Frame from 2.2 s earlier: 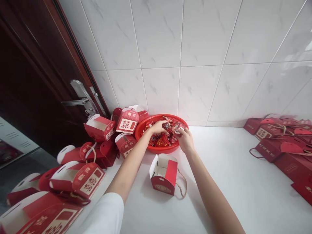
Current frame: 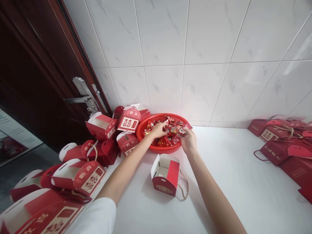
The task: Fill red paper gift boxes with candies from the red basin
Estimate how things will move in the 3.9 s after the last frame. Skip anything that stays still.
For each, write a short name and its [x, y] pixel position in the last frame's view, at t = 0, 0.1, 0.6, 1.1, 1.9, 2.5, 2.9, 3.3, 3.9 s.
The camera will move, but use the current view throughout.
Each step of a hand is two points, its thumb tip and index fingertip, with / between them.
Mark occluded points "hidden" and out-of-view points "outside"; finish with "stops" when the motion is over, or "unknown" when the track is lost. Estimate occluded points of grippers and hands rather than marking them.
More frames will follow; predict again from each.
left hand: [166, 135]/[169, 127] [166, 134]/[170, 127] [171, 128]/[174, 116] [170, 123]/[171, 117] [170, 139]/[172, 132] [168, 136]/[171, 132] [169, 129]/[171, 124] [168, 122]/[169, 120] [165, 120]/[164, 118]

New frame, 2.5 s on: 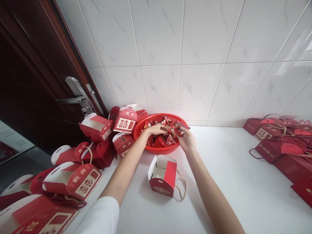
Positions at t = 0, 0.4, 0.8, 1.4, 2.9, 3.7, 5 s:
left hand: [166, 136]/[169, 132] [166, 130]/[168, 124] [165, 123]/[166, 120] [162, 120]/[161, 119] [158, 133]/[162, 126] [166, 120]/[165, 119] [167, 121]/[169, 118]

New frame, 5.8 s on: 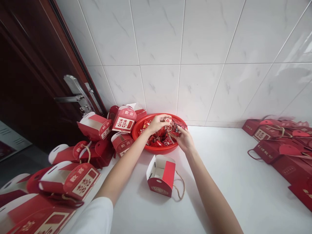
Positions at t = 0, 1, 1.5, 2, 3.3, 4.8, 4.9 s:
right hand: [177, 126]/[179, 124] [177, 125]/[180, 126] [178, 125]/[180, 126] [176, 126]/[178, 124] [176, 127]/[178, 125] [170, 128]/[170, 124] [169, 127]/[170, 124]

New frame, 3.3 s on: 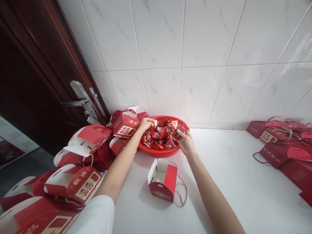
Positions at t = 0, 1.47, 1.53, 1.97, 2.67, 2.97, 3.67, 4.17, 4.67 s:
handful of red wrapped candies: [177, 134] [175, 133] [175, 133] [169, 134] [167, 132] [166, 130] stops
left hand: [156, 119]/[156, 118] [162, 125]/[165, 123] [163, 126]/[165, 124] [175, 139]/[170, 134] [170, 133]/[170, 128] [167, 131]/[165, 126] [169, 132]/[168, 129] [167, 130]/[169, 131] [166, 126]/[168, 127]
right hand: [177, 129]/[179, 127] [171, 131]/[172, 127] [170, 130]/[171, 127] [174, 128]/[174, 132] [173, 127]/[172, 126] [175, 127]/[173, 129] [168, 132]/[166, 129] stops

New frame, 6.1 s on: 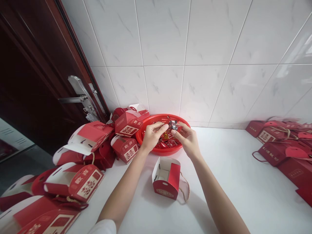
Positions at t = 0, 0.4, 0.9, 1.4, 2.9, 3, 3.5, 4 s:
handful of red wrapped candies: [171, 126] [171, 126] [167, 127] [166, 126] [171, 124] [172, 125] [170, 130] [198, 129]
left hand: [170, 125]/[171, 127] [169, 125]/[170, 129] [164, 121]/[165, 127] [161, 121]/[163, 124] [164, 124]/[164, 118] [166, 125]/[165, 118] [164, 129]/[158, 110] [161, 170]/[166, 168]
right hand: [172, 130]/[172, 125] [175, 128]/[175, 122] [173, 133]/[172, 127] [173, 134]/[165, 129] [178, 129]/[180, 124] [179, 129]/[179, 126] [176, 134]/[177, 131] [206, 138]/[202, 134]

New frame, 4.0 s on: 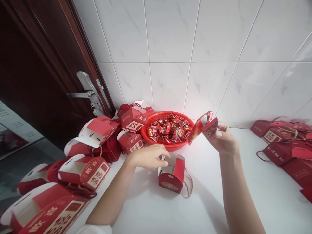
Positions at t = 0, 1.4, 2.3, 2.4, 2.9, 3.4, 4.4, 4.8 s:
red paper gift box with rope handle: [172, 174] [182, 175] [183, 175] [183, 175] [183, 175] [183, 176] [183, 173] [182, 173]
handful of red wrapped candies: [205, 125] [186, 163] [180, 167] [179, 167] [180, 169] [180, 172] hidden hidden
left hand: [166, 164]/[171, 162] [174, 185]/[178, 163] [172, 187]/[181, 158] [173, 187]/[181, 158] [173, 187]/[181, 159] [173, 186]/[181, 158] [186, 173]/[185, 155] [189, 186]/[185, 173]
right hand: [213, 134]/[208, 130] [190, 170]/[184, 169] [187, 171]/[187, 172] [187, 170]/[187, 171] [188, 167]/[191, 173] [186, 168]/[184, 174] [192, 170]/[184, 165] [192, 165]/[186, 158]

